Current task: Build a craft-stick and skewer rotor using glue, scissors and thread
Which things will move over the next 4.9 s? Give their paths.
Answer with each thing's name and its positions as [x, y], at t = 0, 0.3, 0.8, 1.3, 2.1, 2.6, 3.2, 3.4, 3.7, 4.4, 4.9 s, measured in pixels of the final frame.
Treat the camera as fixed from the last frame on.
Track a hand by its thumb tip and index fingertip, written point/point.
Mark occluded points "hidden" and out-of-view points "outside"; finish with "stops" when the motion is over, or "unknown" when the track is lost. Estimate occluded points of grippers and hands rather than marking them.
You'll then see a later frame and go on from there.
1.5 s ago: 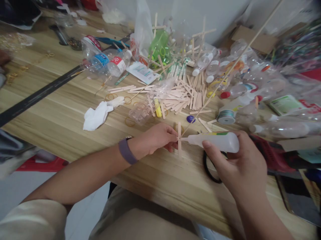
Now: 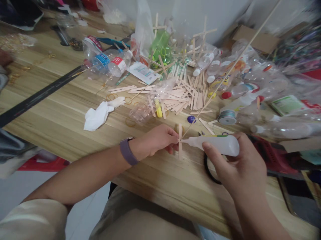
small glue bottle: [216, 145] [215, 145] [215, 145] [214, 145] [219, 143] [221, 144] [218, 145] [218, 147] [228, 151] [211, 168] [200, 170]
long bamboo skewer: [231, 71] [231, 71] [231, 71] [231, 71] [233, 70] [230, 74] [223, 75] [217, 74] [222, 75] [220, 75] [218, 76]
right hand: [203, 142]/[221, 149] [203, 141]/[221, 150] [201, 141]/[221, 150] [201, 141]/[220, 148] [210, 139]/[225, 146] [213, 139]/[226, 146] [209, 141]/[223, 149] [210, 144]/[222, 148] [215, 146]/[230, 150] [191, 164]/[204, 165] [186, 163]/[199, 173]

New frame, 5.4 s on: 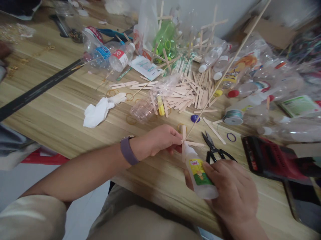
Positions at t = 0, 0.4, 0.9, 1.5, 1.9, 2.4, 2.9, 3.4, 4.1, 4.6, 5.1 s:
small glue bottle: [200, 173] [211, 175] [215, 179] [219, 181] [218, 181] [231, 155] [242, 135] [212, 119] [215, 118] stops
long bamboo skewer: [228, 71] [234, 70] [237, 71] [242, 73] [242, 74] [216, 72] [227, 59] [227, 39] outside [320, 217] [316, 197]
wooden craft stick (rotor blade): [184, 142] [184, 143] [184, 144] [185, 145] [185, 145] [185, 143] [186, 144] [187, 138] [183, 132] [191, 130] [197, 133]
wooden craft stick (rotor blade): [188, 143] [188, 143] [187, 144] [188, 145] [188, 145] [188, 144] [189, 145] [190, 137] [187, 131] [194, 130] [194, 140]
left hand: [183, 144]/[187, 148] [183, 144]/[187, 149] [183, 144]/[188, 149] [182, 145]/[187, 149] [183, 145]/[188, 150] [182, 144]/[187, 149] [186, 144]/[190, 147] [187, 140]/[190, 141] [183, 135]/[188, 137] [196, 135]/[193, 130] [200, 130]/[197, 129]
right hand: [195, 165]/[197, 170] [197, 170]/[205, 169] [197, 172]/[205, 171] [197, 172]/[204, 171] [198, 170]/[207, 176] [229, 162]/[234, 159] [229, 138]/[234, 130] [198, 123]/[207, 117] [226, 136]/[211, 137] [247, 172]/[240, 166] [270, 174]/[257, 168]

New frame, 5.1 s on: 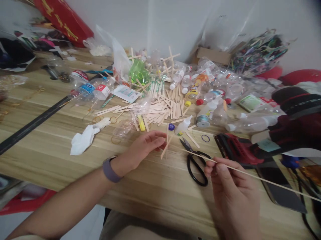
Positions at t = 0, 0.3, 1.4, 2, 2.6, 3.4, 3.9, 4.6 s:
long bamboo skewer: [243, 173] [241, 171] [222, 165] [241, 175] [233, 162] [223, 159] [224, 158] [219, 155]
wooden craft stick (rotor blade): [168, 141] [166, 144] [172, 150] [166, 165] [170, 147] [166, 143] [167, 144] [171, 157]
wooden craft stick (rotor blade): [166, 147] [164, 151] [174, 155] [172, 162] [170, 148] [164, 146] [164, 147] [172, 155]
left hand: [167, 139]/[168, 138] [169, 146]/[171, 142] [162, 133]/[165, 135] [166, 139]/[166, 144] [167, 141]/[166, 142] [174, 151]/[171, 143] [173, 152]/[171, 144] [168, 143]/[172, 144]
right hand: [218, 163]/[214, 160] [216, 162]/[212, 161] [216, 160]/[213, 159] [226, 173]/[219, 171] [237, 163]/[235, 161] [217, 160]/[213, 161] [218, 158]/[214, 159] [213, 153]/[210, 154]

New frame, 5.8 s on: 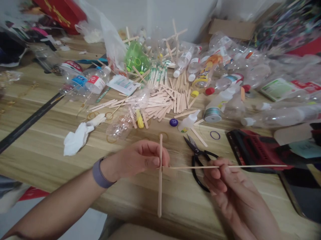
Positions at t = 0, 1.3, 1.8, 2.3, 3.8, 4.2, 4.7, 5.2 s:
long bamboo skewer: [226, 167] [243, 170] [263, 200] [266, 192] [234, 110] [225, 114] [227, 113] [222, 112]
wooden craft stick (rotor blade): [160, 173] [165, 173] [158, 190] [148, 196] [166, 183] stops
wooden craft stick (rotor blade): [166, 170] [170, 172] [159, 200] [143, 208] [168, 197] [171, 200] [170, 198] [168, 192]
left hand: [166, 163]/[159, 170] [171, 169]/[167, 170] [166, 182]/[158, 190] [153, 195]/[142, 192] [171, 178]/[164, 191] [171, 176]/[165, 189] [171, 175]/[163, 189] [170, 177]/[164, 185]
right hand: [219, 166]/[214, 166] [154, 209]/[174, 177] [151, 216]/[161, 193] [158, 223]/[148, 206] [179, 201]/[171, 181] [181, 198]/[173, 178] [180, 201]/[172, 175] [177, 202]/[172, 174]

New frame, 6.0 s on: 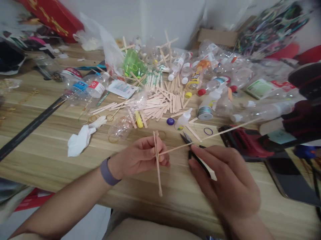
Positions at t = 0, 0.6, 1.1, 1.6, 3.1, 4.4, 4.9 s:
long bamboo skewer: [216, 135] [237, 155] [241, 154] [239, 153] [235, 156] [223, 166] [241, 146]
wooden craft stick (rotor blade): [157, 161] [157, 151] [165, 139] [163, 139] [163, 144] [144, 137] [143, 151]
wooden craft stick (rotor blade): [158, 147] [163, 152] [166, 141] [163, 147] [167, 133] [140, 139] [133, 150]
left hand: [161, 153]/[156, 154] [159, 142]/[168, 142] [157, 136]/[161, 129] [163, 141]/[165, 135] [164, 141]/[165, 134] [150, 143]/[151, 148] [129, 150]/[134, 139]
right hand: [192, 158]/[190, 146] [205, 151]/[200, 145] [208, 149]/[204, 142] [205, 149]/[200, 142] [202, 150]/[195, 146] [210, 171]/[203, 159] unknown

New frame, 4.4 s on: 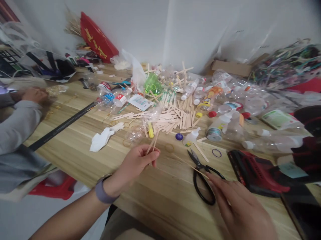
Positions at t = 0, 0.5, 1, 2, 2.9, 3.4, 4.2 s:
long bamboo skewer: [226, 187] [242, 168] [262, 143] [141, 176] [148, 163] stops
wooden craft stick (rotor blade): [154, 145] [151, 158] stops
wooden craft stick (rotor blade): [150, 147] [142, 156] [139, 151] [135, 150] stops
black scissors: [203, 173] [203, 173] [203, 173] [203, 173] [203, 173] [223, 183] [201, 207]
plain wooden craft stick: [202, 152] [202, 152] [202, 152] [199, 150] [181, 192] [178, 184] [177, 183]
left hand: [159, 152]/[159, 156] [139, 155]/[145, 147] [131, 151]/[135, 148] [132, 175]/[141, 180] [166, 190]/[176, 186] [162, 196]/[167, 191] [201, 219]/[208, 237]

